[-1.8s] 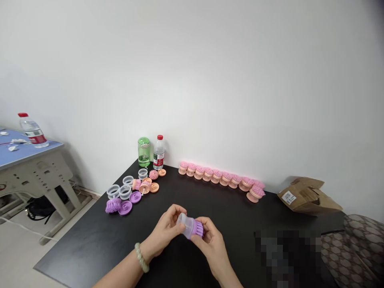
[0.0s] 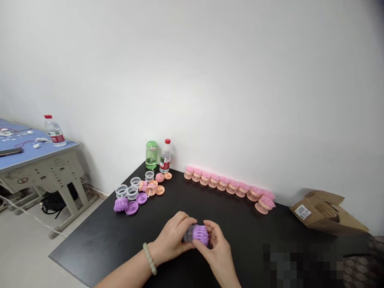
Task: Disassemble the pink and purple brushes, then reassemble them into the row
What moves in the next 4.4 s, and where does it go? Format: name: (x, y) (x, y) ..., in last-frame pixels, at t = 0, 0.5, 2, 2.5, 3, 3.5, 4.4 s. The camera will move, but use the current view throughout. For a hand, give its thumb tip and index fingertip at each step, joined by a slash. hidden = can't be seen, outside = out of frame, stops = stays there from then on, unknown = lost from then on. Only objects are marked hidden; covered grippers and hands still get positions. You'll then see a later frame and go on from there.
purple brush head with clear body: (197, 234) (175, 199) (184, 225) (177, 215) (159, 206) (181, 234) (183, 226)
peach round lid: (160, 190) hidden (196, 236) (195, 232) (184, 234) (197, 232) hidden
purple round lid: (142, 198) (142, 198) (142, 198) (142, 198) (138, 200) (154, 211) (194, 236)
left hand: (197, 244)/(199, 226) (178, 213)/(174, 200) (193, 242)/(186, 217) (185, 230)/(179, 210) (160, 215)/(155, 199) (187, 253)/(183, 227) (189, 243)/(184, 219)
right hand: (196, 240)/(202, 223) (197, 236)/(201, 222) (195, 241)/(195, 223) (197, 238)/(196, 224) (192, 240)/(190, 226) (197, 233)/(198, 220) (193, 240)/(194, 221)

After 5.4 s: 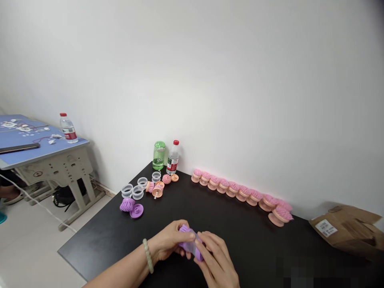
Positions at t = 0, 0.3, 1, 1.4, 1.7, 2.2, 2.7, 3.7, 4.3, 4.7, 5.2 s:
purple brush head with clear body: (188, 238) (193, 241) (189, 230) (194, 237) (191, 235) (192, 236) (193, 236) (192, 238) (189, 231) (191, 235) (189, 241)
purple round lid: (198, 251) (204, 251) (201, 236) (205, 245) (203, 241) (206, 242) (205, 246) (204, 247) (210, 247) (203, 246) (201, 248)
left hand: (198, 238)/(188, 233) (202, 263)/(196, 231) (200, 247)/(190, 221) (203, 254)/(194, 227) (201, 252)/(191, 224) (201, 256)/(195, 226) (199, 253)/(194, 225) (200, 240)/(192, 233) (193, 220)/(187, 226) (198, 230)/(190, 230) (198, 229)/(190, 235)
right hand: (202, 255)/(194, 241) (206, 244)/(201, 232) (202, 246)/(204, 226) (208, 239)/(204, 228) (199, 247)/(201, 229) (201, 248)/(200, 229) (205, 249)/(203, 231) (208, 250)/(200, 237) (208, 249)/(209, 232) (202, 251)/(202, 230) (209, 251)/(197, 240)

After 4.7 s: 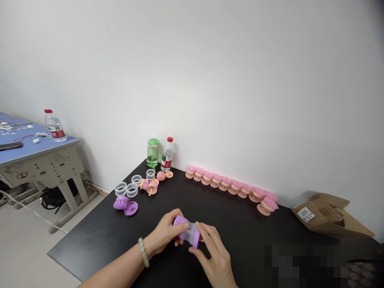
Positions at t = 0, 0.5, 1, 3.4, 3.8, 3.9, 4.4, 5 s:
purple brush head with clear body: (185, 228) (183, 234) (187, 228) (254, 203) stops
purple round lid: (196, 238) (194, 240) (199, 232) (247, 208) stops
pink brush head: (152, 187) (152, 187) (152, 187) (152, 187) (152, 187) (152, 187) (152, 187) (162, 198)
left hand: (191, 223)/(184, 225) (192, 222)/(184, 229) (195, 244)/(188, 222) (184, 228)/(188, 212) (183, 230)/(190, 214) (183, 229)/(189, 214) (167, 209)/(168, 194) (159, 210)/(164, 195)
right hand: (195, 243)/(196, 224) (202, 243)/(191, 232) (198, 238)/(199, 220) (251, 201)/(257, 201) (253, 199)/(260, 199) (252, 200)/(259, 200) (201, 229)/(202, 218) (198, 241)/(196, 224)

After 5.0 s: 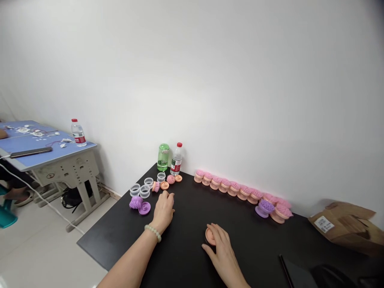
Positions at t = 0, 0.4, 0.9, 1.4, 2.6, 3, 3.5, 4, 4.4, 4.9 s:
peach round lid: (210, 236) (212, 236) (212, 236) (212, 237) (225, 245) stops
pink brush head: (173, 199) (180, 208) (175, 206) (169, 204) (169, 204) (217, 226) (206, 217) (210, 223) stops
clear plastic brush body: (145, 191) (145, 191) (145, 191) hidden (236, 226) (232, 226) (220, 232) (220, 235) stops
left hand: (170, 211)/(175, 197) (183, 211)/(182, 203) (178, 210)/(176, 198) (151, 197)/(153, 192) (203, 230)/(210, 213) (225, 230)/(219, 225) (213, 217)/(208, 210) (220, 231)/(213, 220) stops
right hand: (208, 243)/(206, 226) (214, 240)/(209, 227) (211, 241)/(208, 229) (210, 241)/(208, 230) (237, 224)/(237, 217) (236, 225)/(236, 216) (221, 237)/(221, 224) (221, 238)/(224, 222) (223, 237)/(224, 222) (224, 240)/(223, 224)

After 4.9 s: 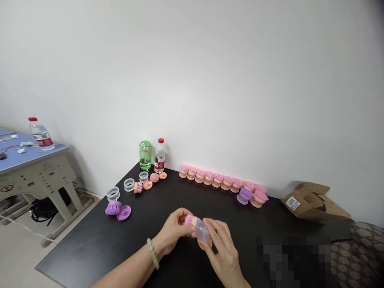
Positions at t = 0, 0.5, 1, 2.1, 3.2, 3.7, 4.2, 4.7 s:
left hand: (200, 229)/(194, 219) (200, 241)/(196, 220) (203, 239)/(196, 222) (192, 210)/(193, 227) (196, 215)/(193, 227) (197, 218)/(195, 227) (202, 246)/(200, 220) (203, 242)/(199, 223)
right hand: (205, 236)/(203, 221) (200, 238)/(204, 226) (206, 225)/(201, 232) (211, 235)/(203, 226) (204, 239)/(200, 226) (204, 240)/(200, 227) (203, 231)/(203, 237) (202, 231)/(202, 236)

